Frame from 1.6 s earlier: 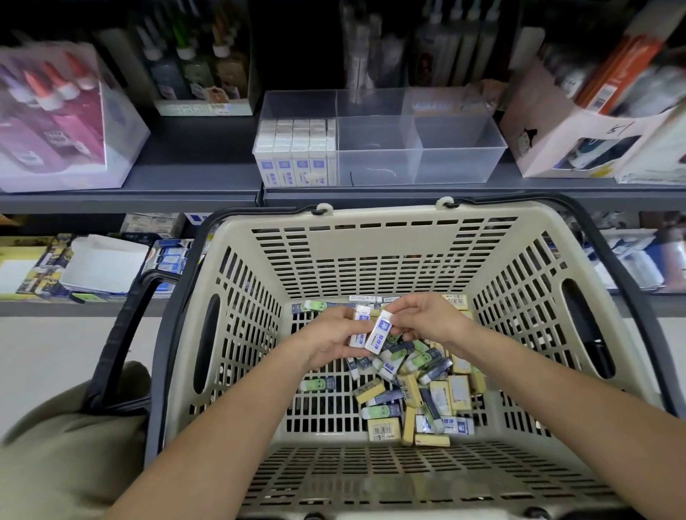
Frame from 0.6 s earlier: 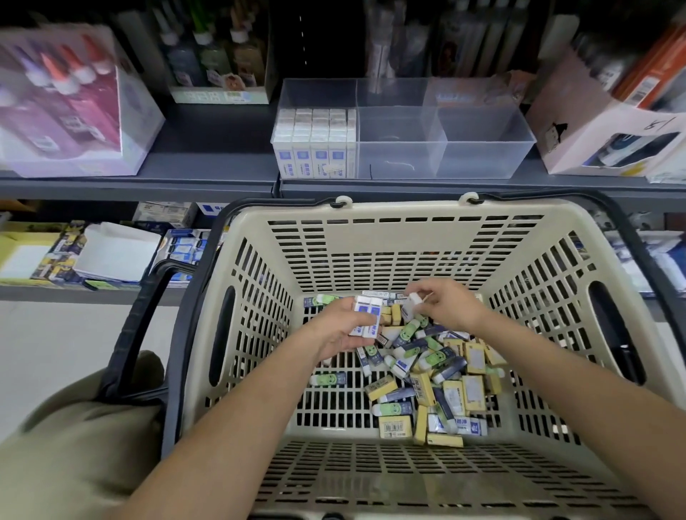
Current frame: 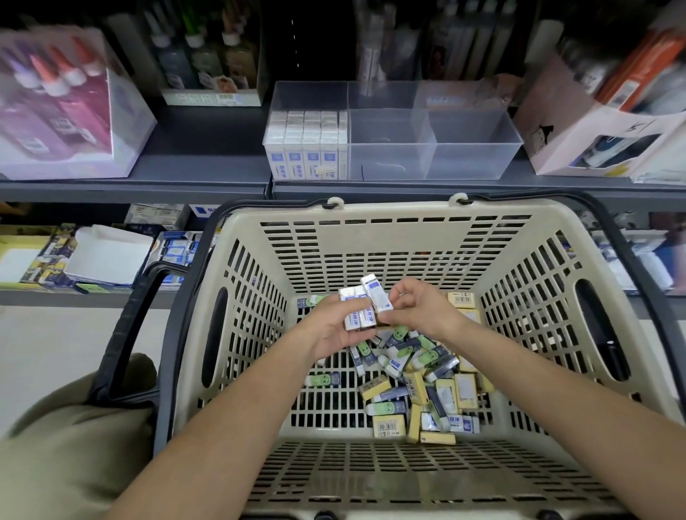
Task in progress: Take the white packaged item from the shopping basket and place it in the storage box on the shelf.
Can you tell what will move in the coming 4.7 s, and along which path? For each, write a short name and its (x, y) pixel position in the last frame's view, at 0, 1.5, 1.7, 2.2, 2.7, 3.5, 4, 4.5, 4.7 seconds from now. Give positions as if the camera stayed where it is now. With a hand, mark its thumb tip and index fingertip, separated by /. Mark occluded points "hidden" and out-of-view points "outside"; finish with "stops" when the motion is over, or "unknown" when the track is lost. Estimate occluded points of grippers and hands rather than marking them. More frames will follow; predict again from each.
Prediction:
white eraser with blue label: (350, 309) (345, 337) (348, 336) (343, 343) (338, 333) (332, 320) (343, 327) (356, 319) (352, 323)
white eraser with blue label: (364, 310) (355, 340) hidden hidden hidden hidden hidden hidden hidden
white eraser with blue label: (376, 294) (352, 315) hidden hidden hidden hidden hidden hidden hidden
white eraser with blue label: hidden (384, 341) (370, 342) (363, 350) (357, 338) (352, 324) (362, 333) hidden hidden
white eraser with blue label: hidden hidden hidden hidden hidden (440, 361) (426, 347) (375, 325) (369, 329)
left hand: (372, 304)/(374, 299) (376, 326)/(373, 321) (383, 331)/(378, 325) (382, 339)/(374, 327) (374, 327)/(365, 316) (364, 307)/(352, 301) (377, 317)/(363, 308) (394, 323)/(385, 313) (390, 328)/(379, 316)
right hand: (377, 318)/(388, 306) (381, 336)/(385, 333) (371, 330)/(375, 333) (448, 398)/(455, 392) (432, 366)/(434, 321) (446, 334)/(437, 331) (427, 344)/(431, 343) (401, 335)/(400, 339) (460, 402)/(452, 399)

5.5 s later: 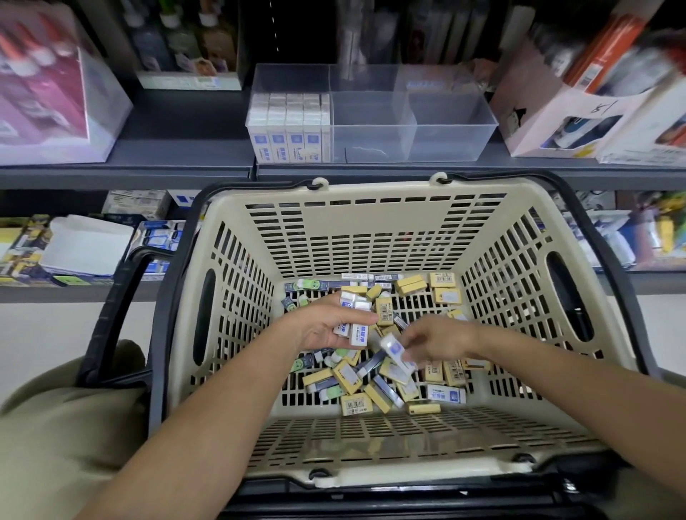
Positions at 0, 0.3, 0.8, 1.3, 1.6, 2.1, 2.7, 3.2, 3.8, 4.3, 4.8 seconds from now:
white eraser with blue label: (398, 353) (378, 312) (367, 318) (356, 319) (355, 320) (353, 320) (323, 281) (309, 232) (235, 140) (229, 144) (237, 146)
white eraser with blue label: (446, 395) (446, 395) (446, 395) (446, 395) (446, 395) (446, 397) (397, 278) (360, 193) (296, 58) (263, 94) (255, 85)
left hand: (380, 325)/(373, 309) (382, 306)/(384, 304) (393, 312)/(395, 310) (379, 323)/(376, 308) (379, 322)/(377, 308) (375, 322)/(373, 306) (343, 273)/(338, 258) (336, 224)/(337, 199) (255, 121)/(248, 96) (244, 119)/(239, 98) (255, 123)/(250, 101)
right hand: (403, 359)/(402, 363) (382, 313)/(382, 321) (381, 310)/(379, 310) (450, 381)/(439, 378) (454, 392)/(435, 382) (441, 397)/(435, 386) (395, 281)/(389, 273) (364, 194)/(358, 176) (310, 55)/(303, 41) (265, 85)/(265, 94) (224, 106)/(220, 92)

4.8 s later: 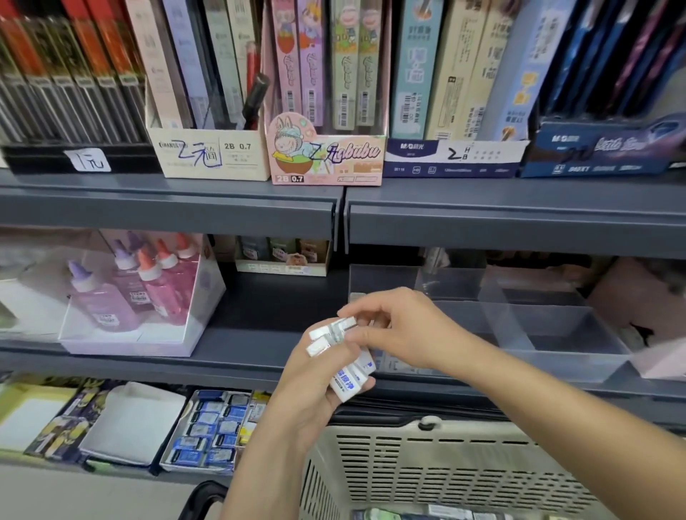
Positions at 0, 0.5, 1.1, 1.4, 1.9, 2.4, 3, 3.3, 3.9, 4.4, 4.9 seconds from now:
white eraser with blue label: (333, 328) (376, 278) (358, 292) (356, 293) (354, 293) hidden hidden hidden hidden hidden hidden
white eraser with blue label: hidden hidden (333, 328) (334, 322) (365, 267) (358, 287) hidden hidden hidden hidden hidden
white eraser with blue label: hidden hidden hidden hidden hidden (327, 327) (336, 319) (345, 315) (348, 308) (364, 263) (359, 282)
white eraser with blue label: (342, 375) (335, 366) (327, 363) (330, 364) (327, 361) (322, 358) (319, 359) (325, 360) (326, 359) (317, 354) (326, 346)
left hand: (363, 350)/(357, 323) (349, 337)/(339, 313) (336, 336)/(331, 315) (340, 335)/(337, 314) (343, 331)/(334, 314) (329, 331)/(323, 320) (329, 326)/(326, 319) (336, 330)/(330, 321) (337, 330)/(328, 324) (323, 311)/(315, 323) (329, 316)/(323, 319)
right hand: (337, 338)/(332, 319) (383, 268)/(377, 267) (354, 278)/(349, 279) (309, 318)/(330, 322) (375, 265)/(371, 262) (362, 280)/(356, 285) (331, 294)/(334, 298) (345, 289)/(343, 292) (351, 280)/(348, 289) (366, 242)/(365, 247) (360, 270)/(357, 272)

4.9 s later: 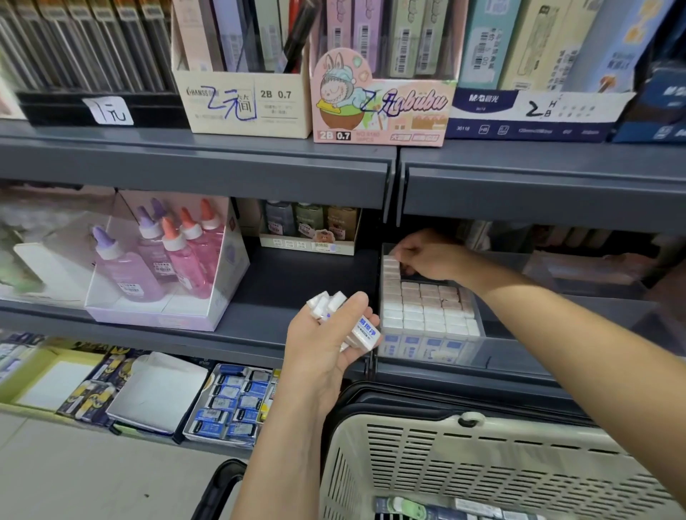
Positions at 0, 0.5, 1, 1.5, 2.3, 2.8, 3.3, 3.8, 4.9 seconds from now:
white eraser with blue label: hidden hidden (335, 307) (324, 305) (344, 309) (342, 318) (348, 319) (361, 310) (409, 283)
white eraser with blue label: hidden hidden (355, 311) (351, 300) (381, 290) (427, 236) (393, 241) (391, 252) (392, 249)
white eraser with blue label: (360, 329) (367, 325) (408, 232) (391, 258) (392, 255) (392, 253) hidden hidden hidden
left hand: (366, 298)/(357, 300) (363, 287)/(377, 303) (363, 302)/(366, 298) (347, 299)/(354, 295) (368, 305)/(373, 297) (344, 304)/(357, 301) (347, 305)/(363, 297) (362, 301)/(367, 290) (385, 330)/(386, 311)
right hand: (393, 249)/(388, 252) (360, 293)/(358, 295) (418, 216)/(420, 233) (395, 247)/(389, 250) (385, 262)/(382, 265) (435, 216)/(441, 232) (396, 229)/(396, 232) (397, 246)/(391, 247) (411, 269)/(402, 274)

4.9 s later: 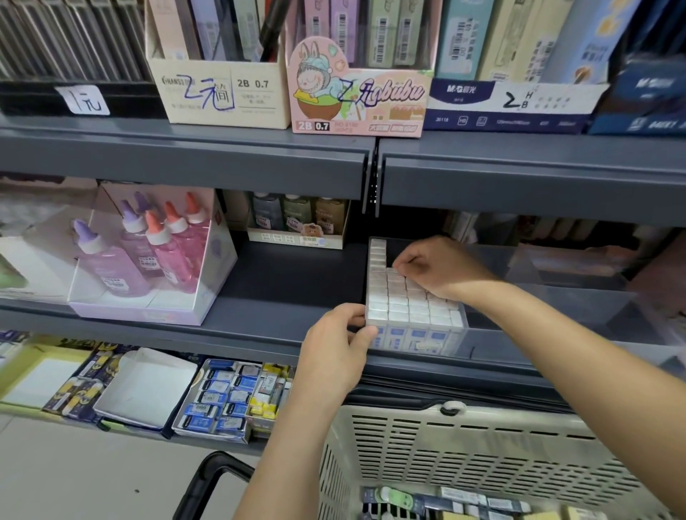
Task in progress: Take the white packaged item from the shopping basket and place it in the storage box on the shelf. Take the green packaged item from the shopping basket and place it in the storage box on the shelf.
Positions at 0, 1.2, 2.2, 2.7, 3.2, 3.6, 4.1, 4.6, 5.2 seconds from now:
white eraser with blue label: (463, 495) (463, 495) (463, 495) (440, 505) (479, 496) (473, 415) (435, 245) (394, 269) (395, 266)
left hand: (370, 322)/(372, 304) outside outside/(437, 516) outside/(414, 498) (448, 475)/(464, 482) (462, 431)/(462, 402) (391, 317)/(357, 284) (391, 317)/(368, 291) (481, 469)/(481, 457)
right hand: (397, 262)/(388, 267) outside outside/(461, 496) (451, 502)/(445, 492) (493, 494)/(482, 483) (493, 411)/(489, 393) (444, 234)/(439, 232) (400, 256)/(386, 257) (526, 464)/(529, 489)

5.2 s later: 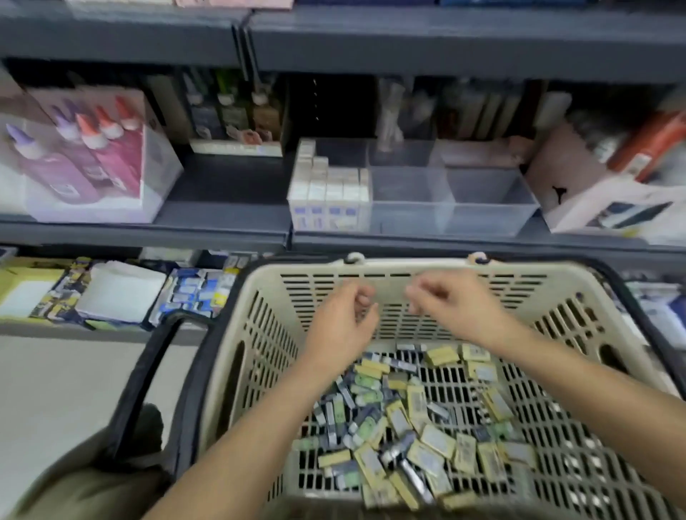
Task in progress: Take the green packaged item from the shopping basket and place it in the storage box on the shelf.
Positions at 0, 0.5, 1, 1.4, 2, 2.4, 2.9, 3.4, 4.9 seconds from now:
green and navy eraser: hidden hidden hidden hidden (370, 365) (340, 374) (354, 374) (360, 392) (355, 367)
green and navy eraser: hidden hidden hidden hidden (367, 392) (367, 392) hidden hidden (386, 379)
left hand: (378, 304)/(377, 295) (367, 379)/(366, 357) (351, 383)/(349, 375) (370, 370)/(368, 369) (372, 356)/(379, 351) (356, 359)/(356, 363) (364, 382)/(364, 382) (366, 407)/(365, 403) (372, 352)/(371, 358)
right hand: (401, 288)/(403, 305) (401, 363)/(408, 363) (401, 371)/(405, 364) (398, 364)/(400, 353) (370, 347)/(371, 355) (377, 404)/(372, 376) (380, 393)/(374, 385) (384, 412)/(378, 390) (395, 370)/(396, 367)

